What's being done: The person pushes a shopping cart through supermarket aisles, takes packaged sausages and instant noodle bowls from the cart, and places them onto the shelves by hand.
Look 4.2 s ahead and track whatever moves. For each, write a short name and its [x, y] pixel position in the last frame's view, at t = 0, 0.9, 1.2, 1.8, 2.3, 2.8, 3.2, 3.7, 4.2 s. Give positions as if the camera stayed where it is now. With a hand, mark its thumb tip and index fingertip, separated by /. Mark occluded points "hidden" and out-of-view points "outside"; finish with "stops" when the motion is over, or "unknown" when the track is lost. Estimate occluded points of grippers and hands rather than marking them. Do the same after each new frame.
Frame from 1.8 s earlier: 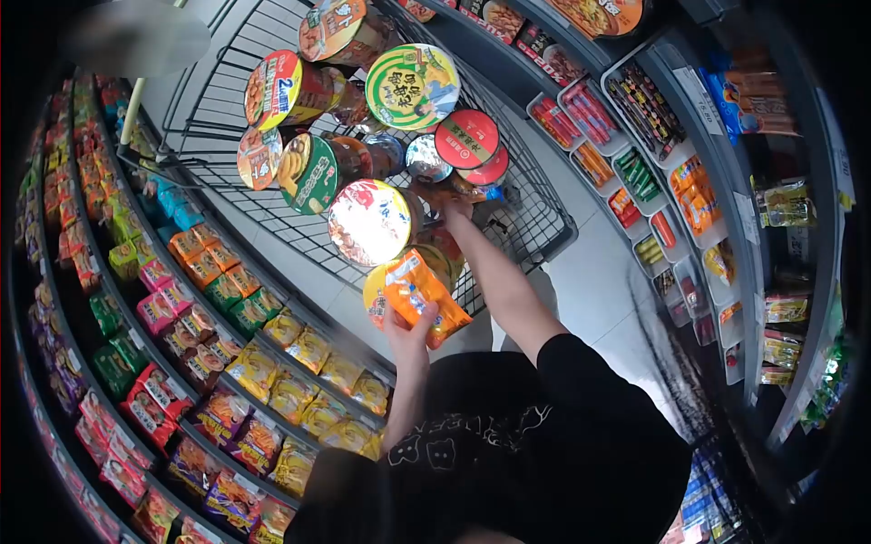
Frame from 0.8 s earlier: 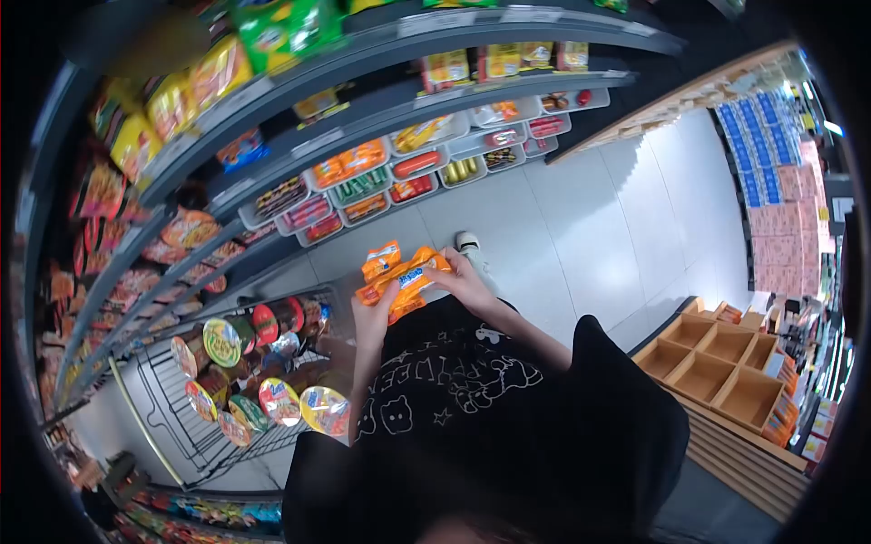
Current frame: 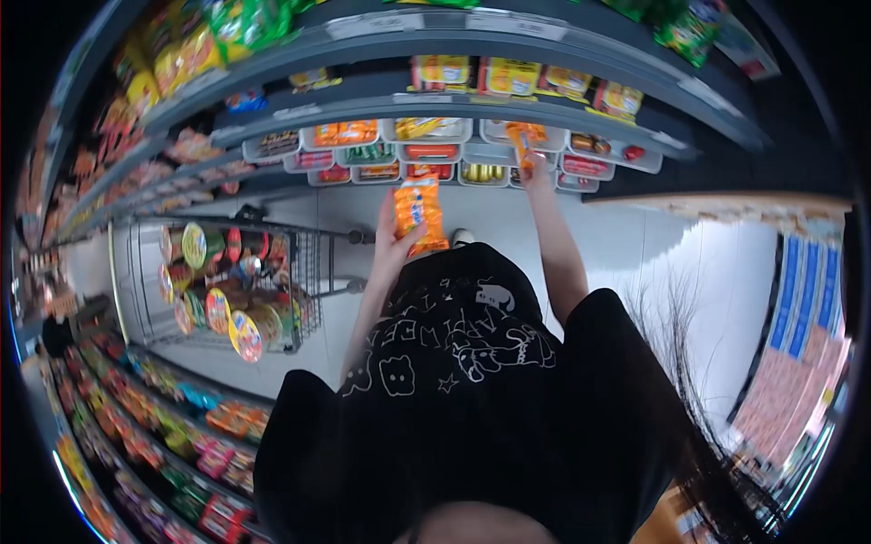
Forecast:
orange multipack of mini sausages: [419, 218] [417, 221] [421, 223] [419, 220] [422, 221] [416, 223] [418, 222] [436, 225] [391, 225]
orange single corn sausage packet: [523, 147] [470, 223] [468, 228] [466, 225] [469, 227] [512, 166] [481, 187] [469, 230] [422, 250]
left hand: [423, 221]/[408, 194] [410, 212]/[405, 201] [418, 214]/[413, 201] [427, 226]/[414, 201] [429, 227]/[418, 201] [416, 220]/[406, 204] [417, 217]/[408, 202] [438, 225]/[433, 203] [390, 234]/[387, 216]
right hand: [527, 150]/[529, 149] [497, 226]/[490, 219] [496, 227]/[489, 222] [495, 223]/[487, 215] [496, 223]/[489, 214] [523, 178]/[525, 177] [507, 212]/[509, 217] [490, 246]/[496, 251] [496, 154]/[489, 145]

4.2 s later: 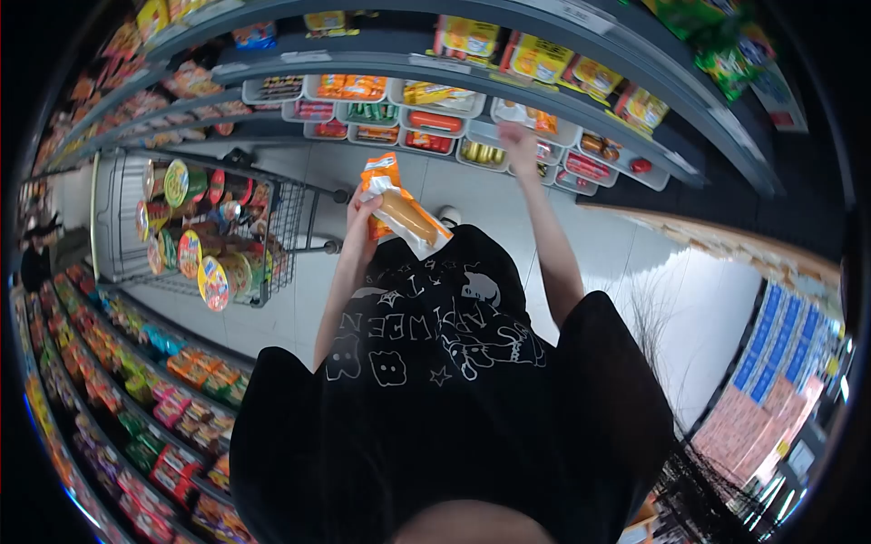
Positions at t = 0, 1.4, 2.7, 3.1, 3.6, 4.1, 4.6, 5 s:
orange multipack of mini sausages: [382, 188] [416, 173] [357, 106] [358, 89] stops
orange single corn sausage packet: [410, 219] [452, 187] [511, 160] [520, 169] [529, 129] hidden hidden hidden
orange single corn sausage packet: [519, 117] [474, 242] [502, 207] [502, 202] [518, 127] hidden hidden hidden
left hand: [380, 197]/[379, 178] [418, 170]/[415, 152] [354, 116]/[344, 107] [364, 88]/[354, 72] [357, 218]/[352, 206] [366, 228]/[366, 214] [317, 249]/[314, 235] [260, 222]/[243, 224]
right hand: [504, 137]/[498, 126] [494, 221]/[487, 179] [555, 189]/[538, 194] [532, 197]/[521, 196] [511, 126]/[515, 126] [546, 98]/[543, 99] [492, 127]/[503, 112] [305, 206]/[294, 194]

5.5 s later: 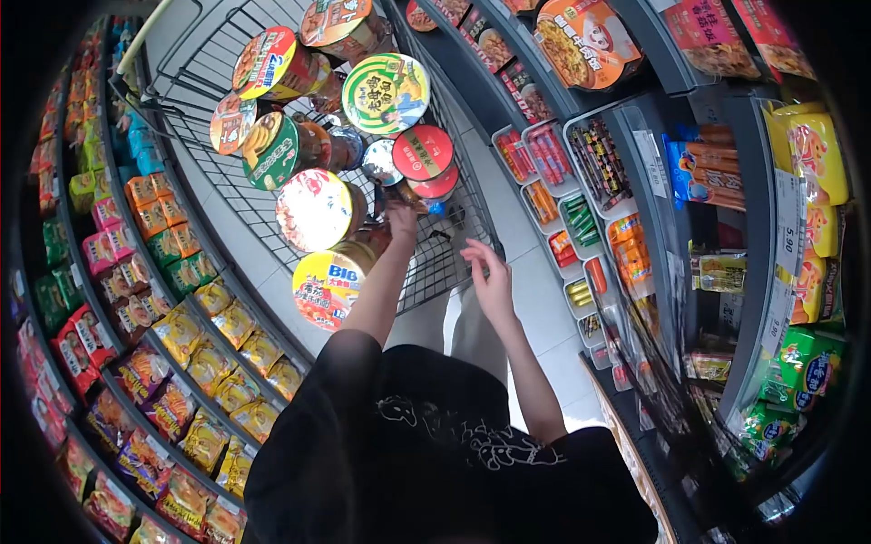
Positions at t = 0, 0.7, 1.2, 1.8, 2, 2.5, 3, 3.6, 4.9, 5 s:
orange single corn sausage packet: hidden [406, 299] [405, 311] [403, 314] [402, 318] [405, 288] [399, 317] [414, 318] hidden hidden
thin red and black sausage sticks: hidden hidden hidden hidden hidden [413, 262] [395, 285] [419, 289] hidden hidden
blue pack of sausages: [426, 204] [426, 204] [426, 204] [426, 204] [426, 204] [426, 204] [426, 204] [414, 203] [540, 386] [539, 357]
small brown wrapped sausage: hidden hidden hidden hidden hidden hidden hidden hidden [582, 461] [618, 467]
left hand: [406, 217]/[402, 210] [417, 301]/[411, 291] [422, 320]/[409, 308] [414, 323]/[403, 311] [414, 325]/[401, 313] [414, 303]/[414, 279] [412, 341]/[407, 309] [424, 343]/[421, 304] [557, 362]/[569, 332] [569, 356]/[579, 334]
right hand: [477, 261]/[471, 242] [420, 278]/[413, 259] [370, 217]/[372, 217] [393, 201]/[393, 191] [383, 188]/[383, 186] [422, 279]/[429, 278] [405, 240]/[402, 229] [399, 201]/[382, 186] [565, 455]/[580, 452] [620, 452]/[628, 449]

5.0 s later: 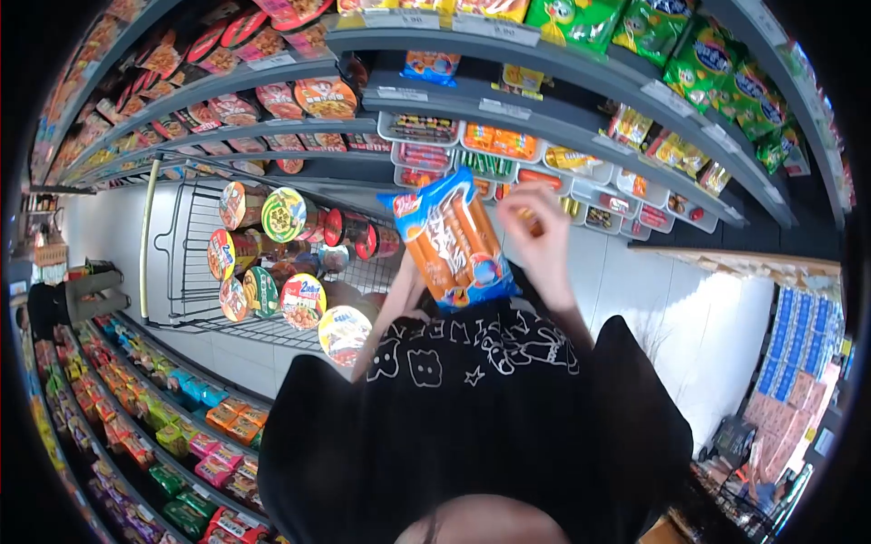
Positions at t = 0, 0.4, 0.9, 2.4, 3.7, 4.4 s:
orange single corn sausage packet: hidden [423, 179] [400, 191] [388, 219] [622, 246] [655, 248]
thin red and black sausage sticks: hidden hidden [433, 248] [419, 270] [630, 281] [666, 282]
blue pack of sausages: [452, 242] [476, 216] [477, 181] [430, 72] stops
small brown wrapped sausage: [531, 222] hidden hidden [485, 86] [674, 241] [660, 200]
left hand: [446, 217]/[454, 204] [440, 197]/[446, 187] [429, 197]/[417, 187] [407, 223]/[398, 217] [614, 231]/[624, 236] [651, 248]/[645, 240]
right hand: [504, 211]/[505, 203] [483, 226]/[479, 209] [485, 172]/[478, 170] [484, 67]/[486, 60] [671, 244]/[676, 236] [659, 197]/[662, 191]

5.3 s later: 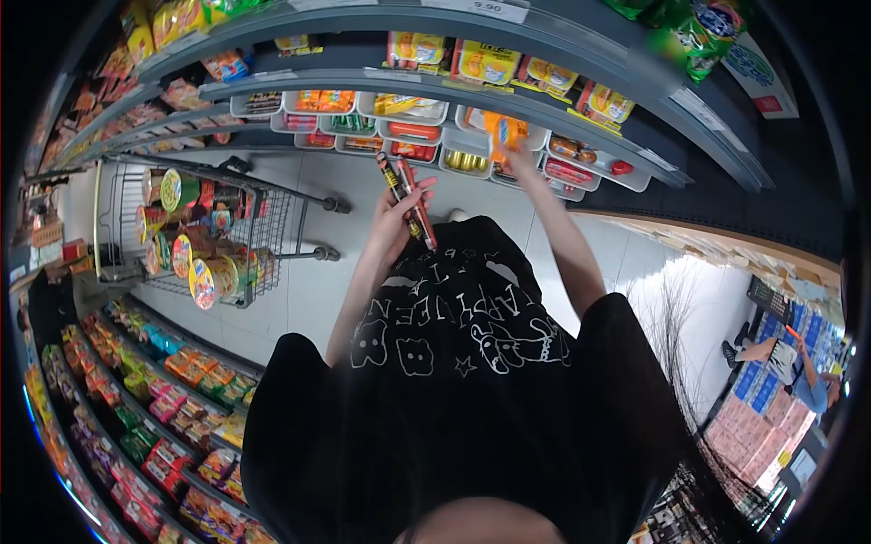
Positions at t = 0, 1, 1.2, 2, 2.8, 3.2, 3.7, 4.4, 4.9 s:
orange single corn sausage packet: [504, 139] [480, 121] [480, 121] hidden hidden hidden hidden hidden hidden
thin red and black sausage sticks: [407, 199] [348, 189] [304, 181] [246, 107] hidden hidden hidden hidden hidden
red-lidded noodle cup: [204, 194] [204, 194] [204, 194] [204, 194] [233, 197] [245, 207] [213, 209] [227, 202] [227, 202]
short red wrapped sausage: hidden hidden hidden hidden hidden [253, 192] [253, 192] [253, 192] [228, 193]
left hand: [415, 188]/[415, 171] [332, 200]/[339, 178] [295, 209]/[290, 193] [203, 245]/[210, 238] [230, 201]/[230, 201] [238, 211]/[239, 214] [248, 239]/[251, 236] [226, 229]/[222, 221] [182, 199]/[187, 203]
right hand: [495, 146]/[502, 141] [348, 212]/[348, 182] [306, 200]/[306, 189] [250, 119]/[247, 103] [239, 208]/[231, 198] [240, 212]/[234, 205] [212, 201]/[207, 197] [255, 189]/[250, 190] [190, 208]/[189, 200]

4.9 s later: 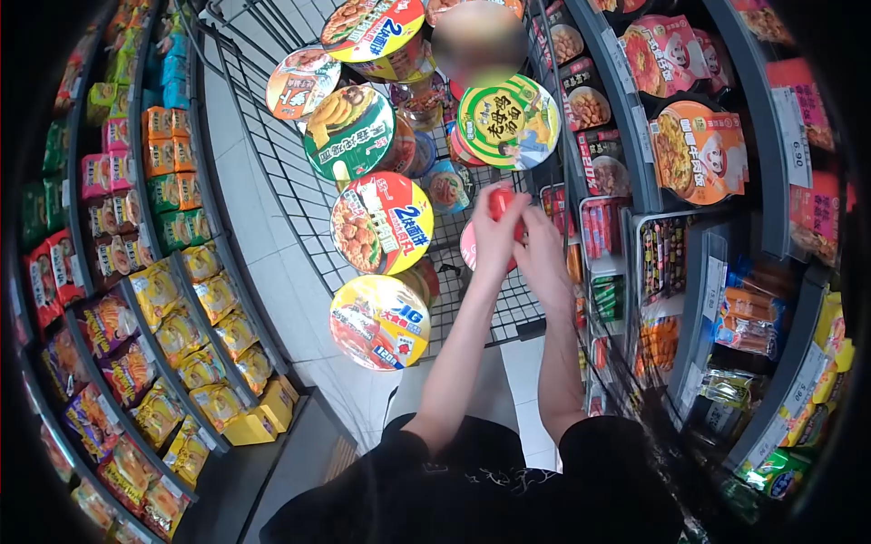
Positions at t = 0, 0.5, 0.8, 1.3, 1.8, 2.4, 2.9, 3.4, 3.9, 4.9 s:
short red wrapped sausage: [502, 207] [472, 183] [474, 195] [497, 179] [488, 175] [477, 170] [522, 251] [572, 360] [607, 467] outside
green and yellow lidded noodle bowl: [508, 121] [508, 121] [508, 121] [508, 121] [499, 79] [458, 98] stops
small blue-lidded cup: [446, 188] [442, 179] [442, 181] [448, 216] hidden hidden hidden hidden hidden hidden
large red bag of ham sausages: hidden hidden hidden hidden [504, 189] [528, 197] [738, 465] [597, 530] outside outside
left hand: [513, 194]/[491, 178] [463, 144]/[466, 152] [473, 154]/[471, 164] [483, 160]/[483, 164] [485, 140]/[489, 143] [475, 151]/[466, 147] [665, 454]/[731, 380] [572, 543]/[585, 522] outside outside
right hand: [505, 237]/[513, 210] [488, 166]/[483, 166] [487, 159]/[486, 159] [504, 185]/[507, 190] [521, 209]/[524, 211] [548, 185]/[549, 192] [784, 438]/[780, 437] outside outside outside

